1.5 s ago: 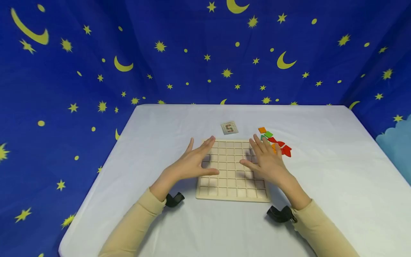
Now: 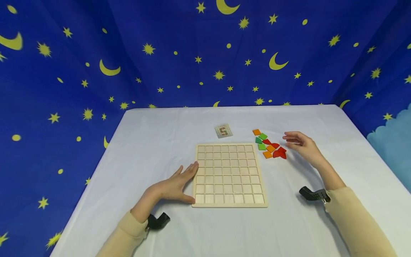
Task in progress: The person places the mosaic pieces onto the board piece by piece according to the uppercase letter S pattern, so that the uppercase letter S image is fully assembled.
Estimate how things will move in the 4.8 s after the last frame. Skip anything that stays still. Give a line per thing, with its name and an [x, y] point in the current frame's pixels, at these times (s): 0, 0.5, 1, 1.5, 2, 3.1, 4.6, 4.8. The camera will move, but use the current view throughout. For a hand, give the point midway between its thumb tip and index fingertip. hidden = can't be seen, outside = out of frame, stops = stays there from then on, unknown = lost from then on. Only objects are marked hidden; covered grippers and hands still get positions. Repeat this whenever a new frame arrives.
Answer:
red quarter-circle mosaic piece: [282, 150] [281, 150] [281, 150] [280, 149] [281, 147] [264, 137] [232, 154] [232, 154]
right hand: [284, 139] [279, 145] [279, 145] [277, 144] [280, 145] [262, 136] [229, 153] [229, 153]

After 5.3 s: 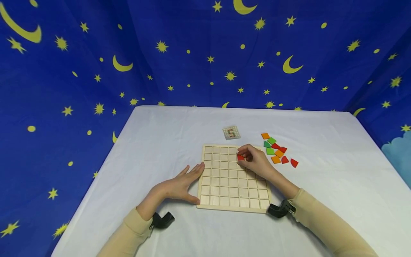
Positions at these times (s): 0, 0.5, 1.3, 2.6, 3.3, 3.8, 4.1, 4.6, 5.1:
orange square mosaic piece: [265, 136] [265, 136] [265, 136] [267, 131] [252, 139] [240, 145] [237, 147] [233, 154] [232, 157]
right hand: [237, 156] [246, 142] [266, 130] [266, 129] [251, 138] [239, 144] [235, 147] [230, 154] [228, 157]

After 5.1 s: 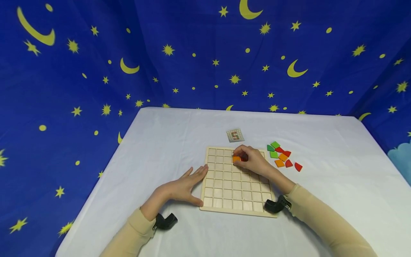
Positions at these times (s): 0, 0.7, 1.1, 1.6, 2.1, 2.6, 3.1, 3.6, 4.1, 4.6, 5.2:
red quarter-circle mosaic piece: [288, 163] [288, 163] [288, 163] [288, 163] [288, 163] [288, 163] [289, 164] [288, 164] [295, 151] [278, 146] [250, 149]
right hand: [232, 159] [243, 140] [271, 128] [297, 136] [293, 145] [290, 158] [288, 161] [288, 161] [296, 150] [279, 144] [251, 147]

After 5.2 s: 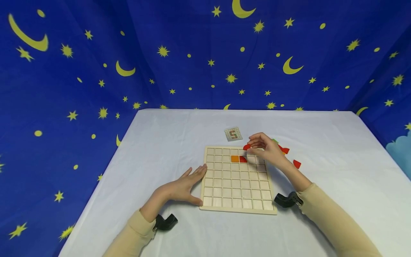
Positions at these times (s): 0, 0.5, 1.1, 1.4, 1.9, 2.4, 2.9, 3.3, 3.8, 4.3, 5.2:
red quarter-circle mosaic piece: [247, 147] [233, 149] [228, 152] [227, 155] [226, 158] stops
right hand: [248, 145] [233, 147] [228, 149] [226, 153] [225, 156] [225, 158] [225, 153] [235, 150] [273, 149] stops

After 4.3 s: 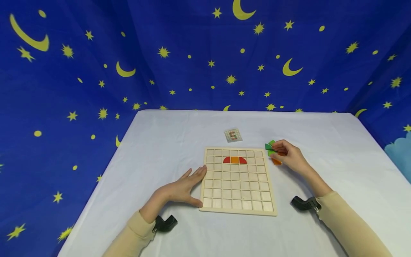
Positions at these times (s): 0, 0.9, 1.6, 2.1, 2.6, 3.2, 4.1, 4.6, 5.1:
light green square mosaic piece: [271, 153] [272, 153] [272, 145] [253, 150] [234, 158] [227, 163] [226, 167] stops
right hand: [270, 151] [271, 151] [272, 144] [252, 150] [233, 157] [225, 163] [224, 164] [239, 150] [274, 146]

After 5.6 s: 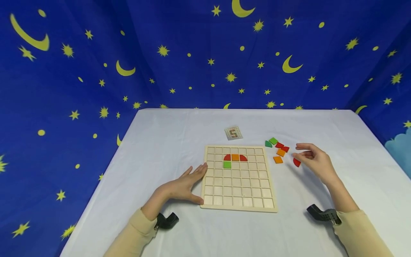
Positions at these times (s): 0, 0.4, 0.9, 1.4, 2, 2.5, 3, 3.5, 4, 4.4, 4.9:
red quarter-circle mosaic piece: [297, 163] [297, 161] [297, 162] [298, 158] [279, 146] [243, 152] [229, 158] [227, 170] stops
right hand: [294, 150] [293, 158] [293, 161] [296, 158] [281, 147] [242, 151] [228, 159] [224, 171] stops

